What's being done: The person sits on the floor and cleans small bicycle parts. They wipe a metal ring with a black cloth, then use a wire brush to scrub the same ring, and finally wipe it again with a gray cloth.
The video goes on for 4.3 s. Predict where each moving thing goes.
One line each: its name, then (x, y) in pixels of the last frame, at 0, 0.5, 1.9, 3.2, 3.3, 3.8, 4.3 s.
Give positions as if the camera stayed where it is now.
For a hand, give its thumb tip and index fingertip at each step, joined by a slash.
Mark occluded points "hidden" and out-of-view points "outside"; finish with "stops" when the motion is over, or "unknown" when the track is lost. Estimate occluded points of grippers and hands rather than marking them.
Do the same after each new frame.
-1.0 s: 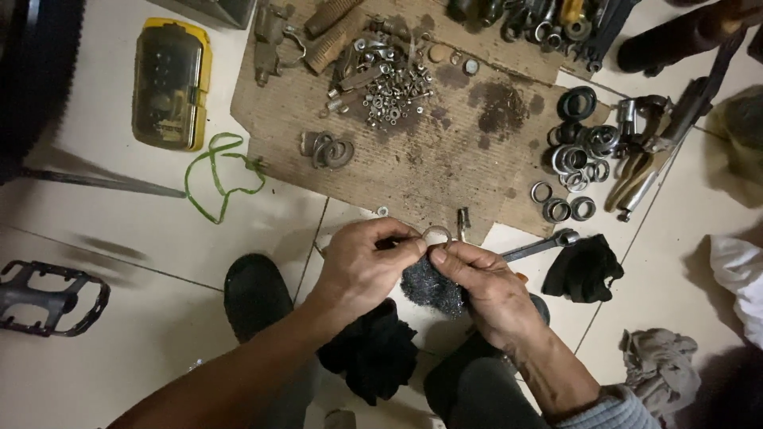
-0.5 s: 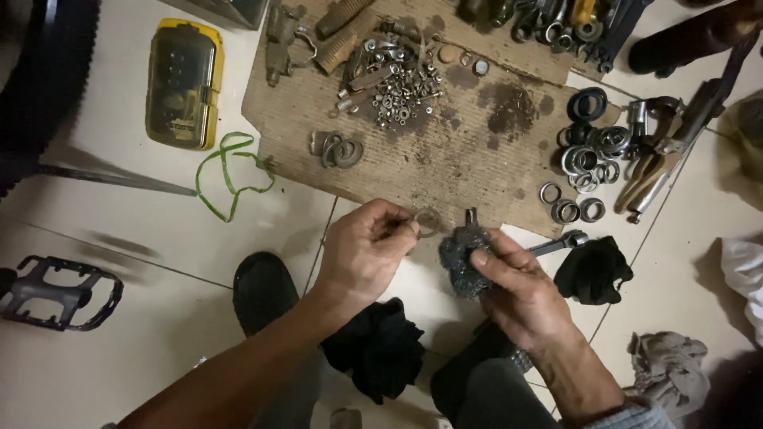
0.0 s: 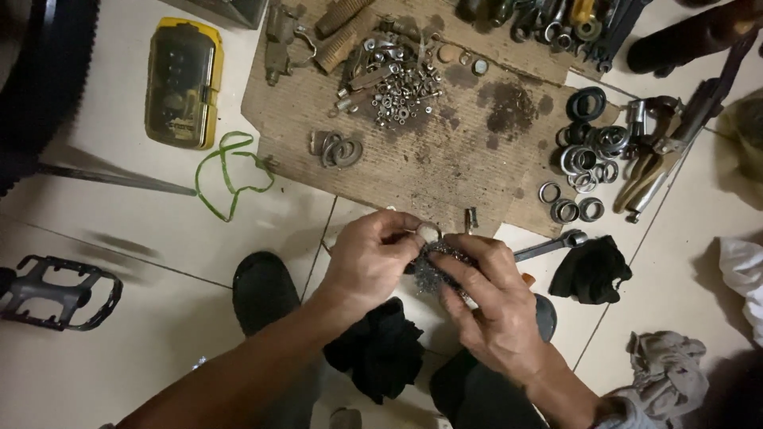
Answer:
small metal ring: (429, 234) (436, 243) (444, 233) (454, 246) (453, 247) (456, 240) (464, 242)
steel wool scouring pad: (438, 268) (460, 257) (471, 236) (482, 261) (481, 256) (486, 228) (485, 225)
left hand: (422, 237)/(428, 235) (424, 245)/(430, 242) (426, 233)/(438, 230) (446, 245)/(448, 241) (447, 251)/(452, 242) (447, 257)/(452, 245) (454, 260)/(458, 249)
right hand: (443, 284)/(435, 257) (476, 295)/(454, 283) (470, 245)/(466, 230) (463, 261)/(456, 245) (467, 261)/(457, 246) (483, 239)/(475, 219) (486, 237)/(479, 216)

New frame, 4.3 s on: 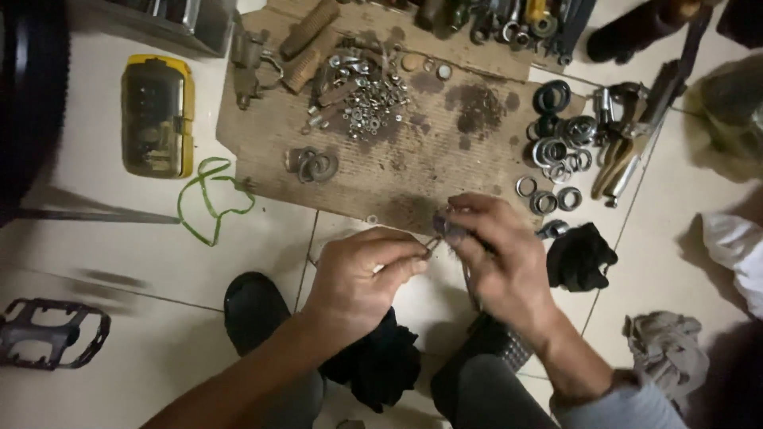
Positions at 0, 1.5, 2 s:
small metal ring: (433, 244) (428, 226) (423, 238)
steel wool scouring pad: (449, 225) (456, 245) (455, 215)
right hand: (452, 237)/(443, 217) (455, 264)/(442, 237) (456, 219)/(441, 206)

